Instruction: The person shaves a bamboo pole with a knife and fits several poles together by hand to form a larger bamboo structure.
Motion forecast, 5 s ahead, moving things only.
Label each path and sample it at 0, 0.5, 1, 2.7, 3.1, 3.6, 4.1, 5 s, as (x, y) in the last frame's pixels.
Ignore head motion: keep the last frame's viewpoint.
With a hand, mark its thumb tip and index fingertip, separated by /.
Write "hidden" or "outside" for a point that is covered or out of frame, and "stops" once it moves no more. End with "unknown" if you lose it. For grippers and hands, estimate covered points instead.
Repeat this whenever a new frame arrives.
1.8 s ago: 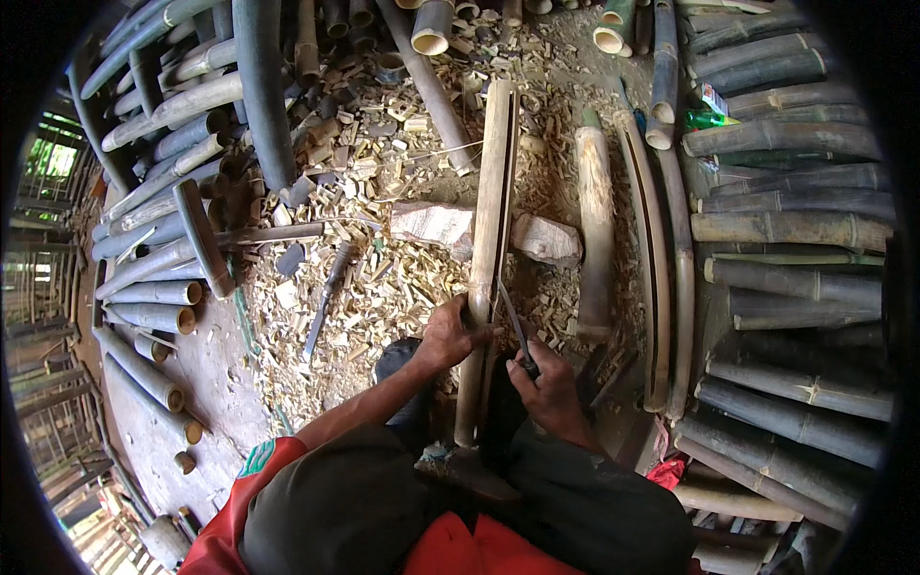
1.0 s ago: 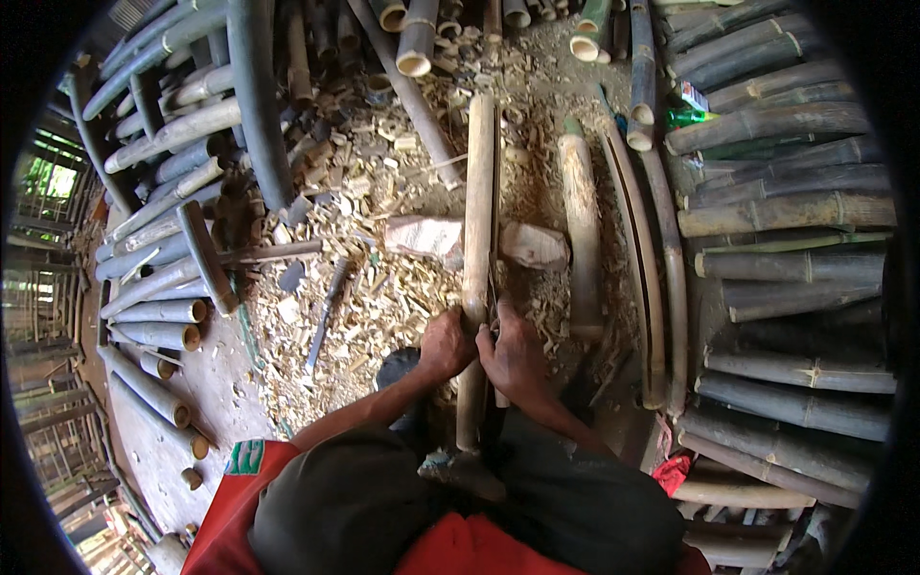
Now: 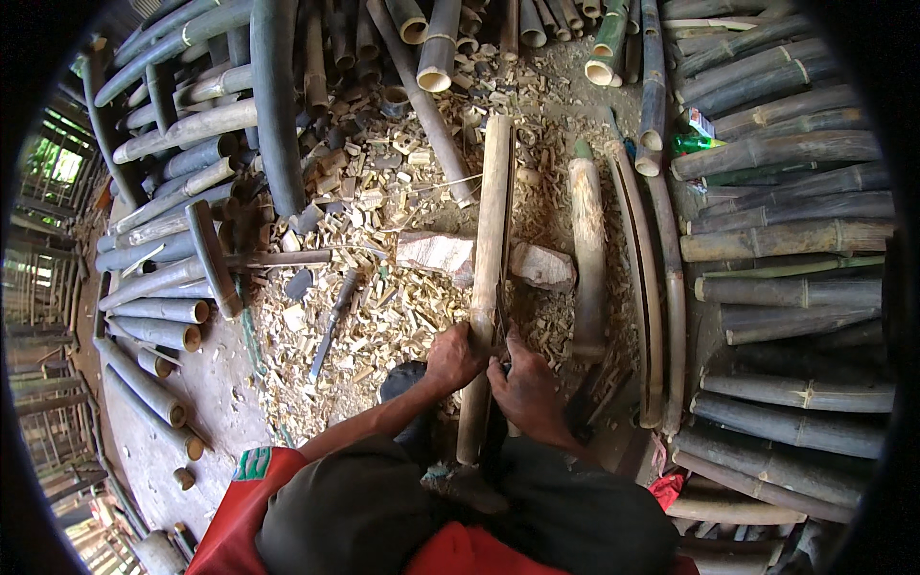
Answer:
slotted pale bamboo pole: (486, 290) (491, 289) (486, 290) (485, 288) (485, 288) (518, 249) (488, 249) (486, 296)
curved knife with wooden handle: (507, 352) (521, 180) (523, 376) (509, 354) (515, 217) (649, 286) (669, 373) (518, 379)
left hand: (492, 351)/(469, 343) (499, 359)/(472, 347) (494, 351)/(476, 338) (486, 352)/(474, 334) (491, 359)/(477, 342) (516, 281)/(506, 251) (475, 245)/(513, 241) (485, 366)/(471, 352)
right hand: (494, 360)/(510, 322) (513, 159)/(522, 158) (517, 365)/(511, 362) (496, 356)/(501, 346) (505, 203)/(515, 189) (653, 263)/(645, 257) (673, 360)/(662, 361) (512, 367)/(506, 367)

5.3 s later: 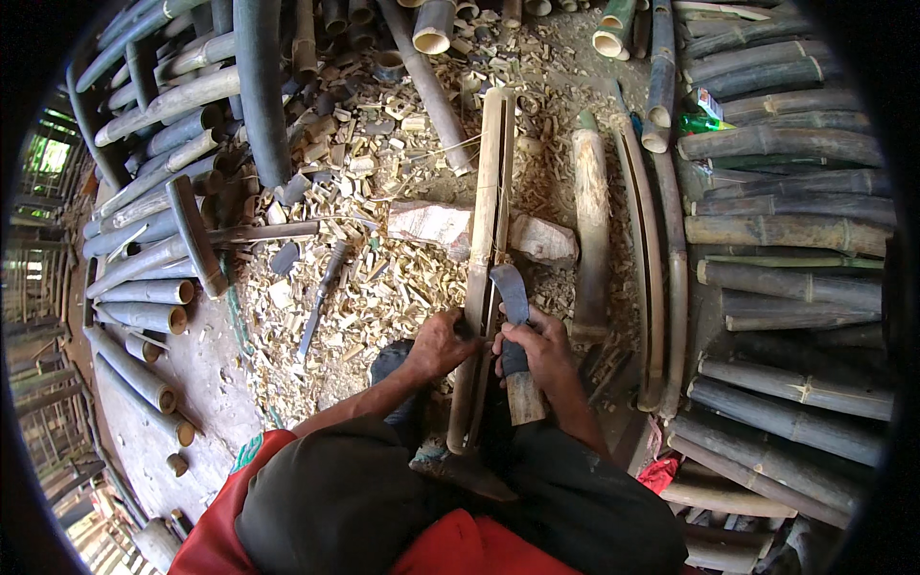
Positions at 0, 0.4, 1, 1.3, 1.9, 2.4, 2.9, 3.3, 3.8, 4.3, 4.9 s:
curved knife with wooden handle: (515, 342) (533, 319) (523, 328) (531, 331) (527, 330) (528, 230) (561, 206) (519, 330) (504, 314) (510, 293) (526, 152)
right hand: (508, 326)/(502, 326) (518, 306)/(510, 301) (514, 314)/(504, 301) (526, 315)/(514, 298) (524, 313)/(512, 300) (525, 213)/(513, 209) (555, 183)/(536, 172) (509, 341)/(517, 310) (496, 327)/(512, 291) (499, 287)/(510, 281) (514, 139)/(515, 141)

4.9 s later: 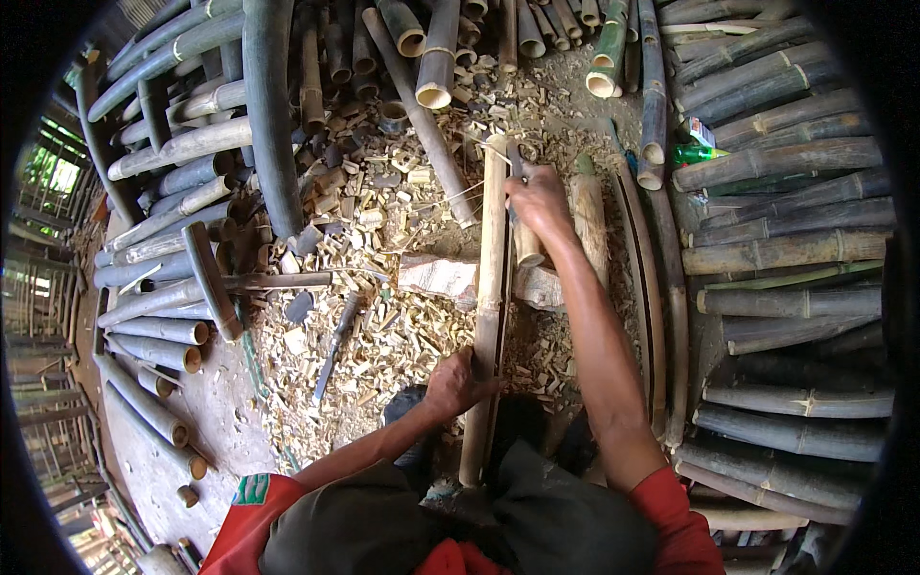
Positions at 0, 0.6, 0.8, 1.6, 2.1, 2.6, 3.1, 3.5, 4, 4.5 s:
curved knife with wooden handle: (520, 201) (526, 363) (527, 358) (517, 332) (519, 266) (530, 251) (524, 361) (526, 248) (526, 378) (514, 391)
right hand: (509, 190)/(510, 191) (519, 362)/(523, 361) (519, 362)/(526, 360) (507, 320)/(507, 315) (509, 252)/(506, 250) (510, 232)/(514, 223) (519, 342)/(513, 336) (516, 225)/(514, 225) (512, 387)/(519, 375) (502, 397)/(511, 391)

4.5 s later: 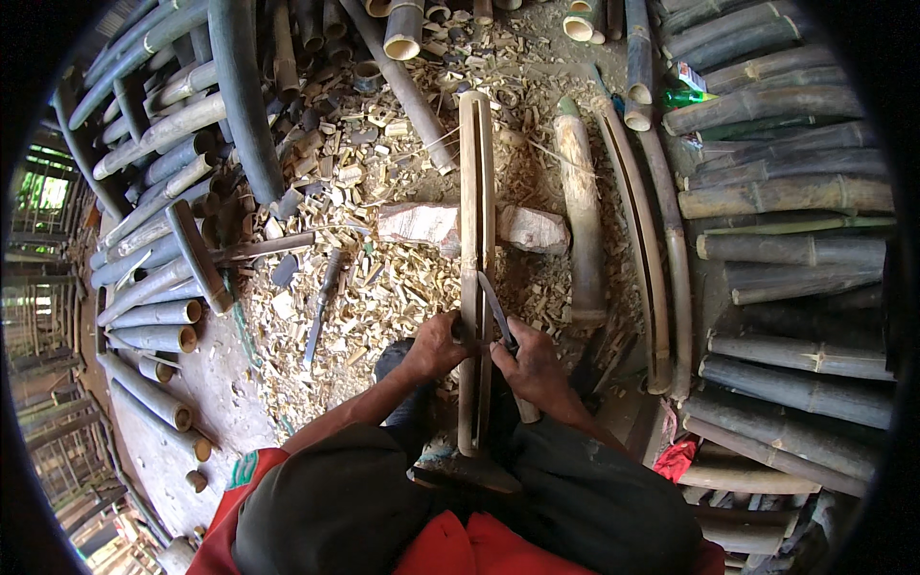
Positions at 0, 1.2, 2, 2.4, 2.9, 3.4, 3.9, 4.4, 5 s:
slotted pale bamboo pole: (477, 270) (480, 274) (466, 246) (500, 134) (493, 239) (556, 330) (517, 250) (447, 186) (368, 188)
curved knife with wooden handle: (507, 339) (516, 357) (623, 327) (763, 401) (812, 546) hidden (629, 400) (523, 372) (523, 379)
left hand: (481, 347)/(464, 330) (492, 349)/(464, 332) (481, 328)/(475, 286) (486, 232)/(486, 146) unknown
right hand: (495, 346)/(505, 340) (503, 332)/(505, 334) (627, 309)/(610, 293) (783, 383)/(767, 346) unknown

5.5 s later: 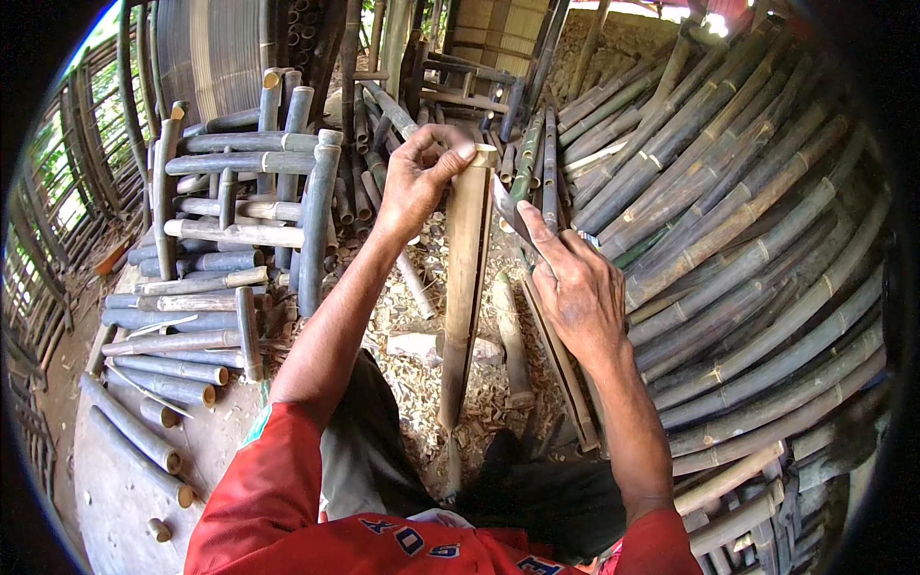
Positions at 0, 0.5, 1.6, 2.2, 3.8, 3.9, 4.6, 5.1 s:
slotted pale bamboo pole: (461, 302) (465, 304) (472, 303) (470, 304) (464, 292) (464, 294) (427, 298) (400, 306)
curved knife with wooden handle: (535, 252) (539, 238) (540, 243) (528, 295) (533, 235) (532, 237) (470, 388) (481, 423)
left hand: (472, 149)/(464, 146) (480, 158)/(469, 152) (490, 154)/(483, 150) (483, 153)/(474, 149) (475, 152)/(468, 146) (475, 153)/(467, 146) (400, 132)/(396, 141) (363, 169)/(340, 153)
right hand: (545, 268)/(533, 208) (557, 256)/(533, 197) (551, 266)/(544, 204) (542, 302)/(526, 253) (543, 251)/(528, 197) (542, 251)/(528, 197) (477, 392)/(464, 356) (488, 426)/(474, 395)

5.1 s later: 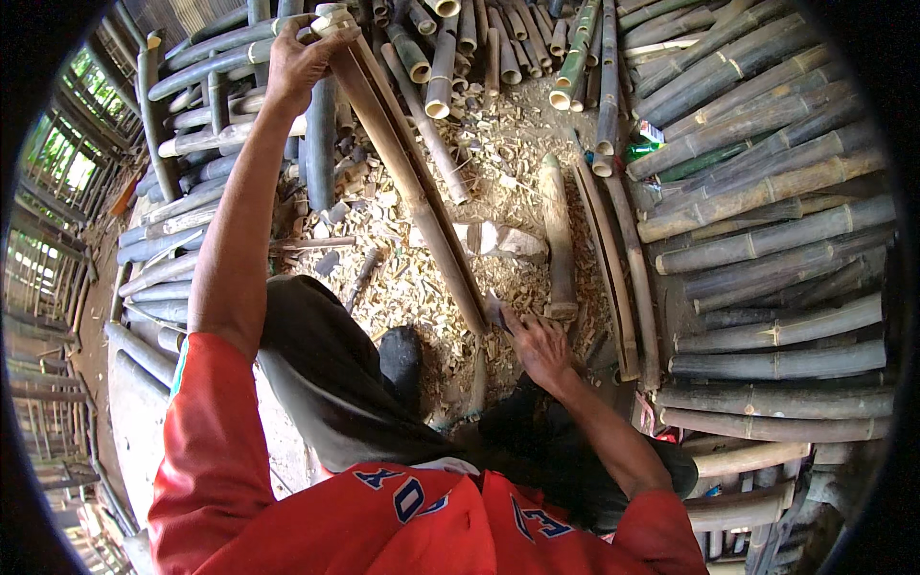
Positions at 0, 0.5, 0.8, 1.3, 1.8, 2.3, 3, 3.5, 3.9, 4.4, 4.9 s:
slotted pale bamboo pole: (417, 194) (415, 201) (393, 209) (409, 186) (483, 181) outside (325, 160) (374, 157) (353, 141) stops
curved knife with wooden handle: (515, 331) (502, 342) (516, 347) (492, 289) (509, 278) (520, 307) stops
thin grey-brown bamboo pole: (427, 129) (427, 129) (427, 129) (427, 129) (427, 129) (427, 129) (427, 129) (427, 129) (429, 117) (410, 119) (402, 129)
left hand: (355, 31)/(327, 20) (342, 34)/(318, 23) (302, 58)/(289, 52) (342, 38)/(346, 12) (476, 17)/outside (572, 105)/(542, 42) (333, 227)/(317, 211) (386, 184)/(366, 180) (464, 201)/(459, 172) (407, 185)/(408, 176) (398, 213)/(380, 196)
right hand: (521, 338)/(507, 302) (508, 346)/(490, 313) (516, 356)/(508, 319) (463, 311)/(473, 265) (477, 295)/(488, 275) outside (672, 371)/(668, 372) (539, 325)/(541, 316) (477, 262)/(479, 253) (644, 311)/(649, 312) (518, 328)/(529, 310)

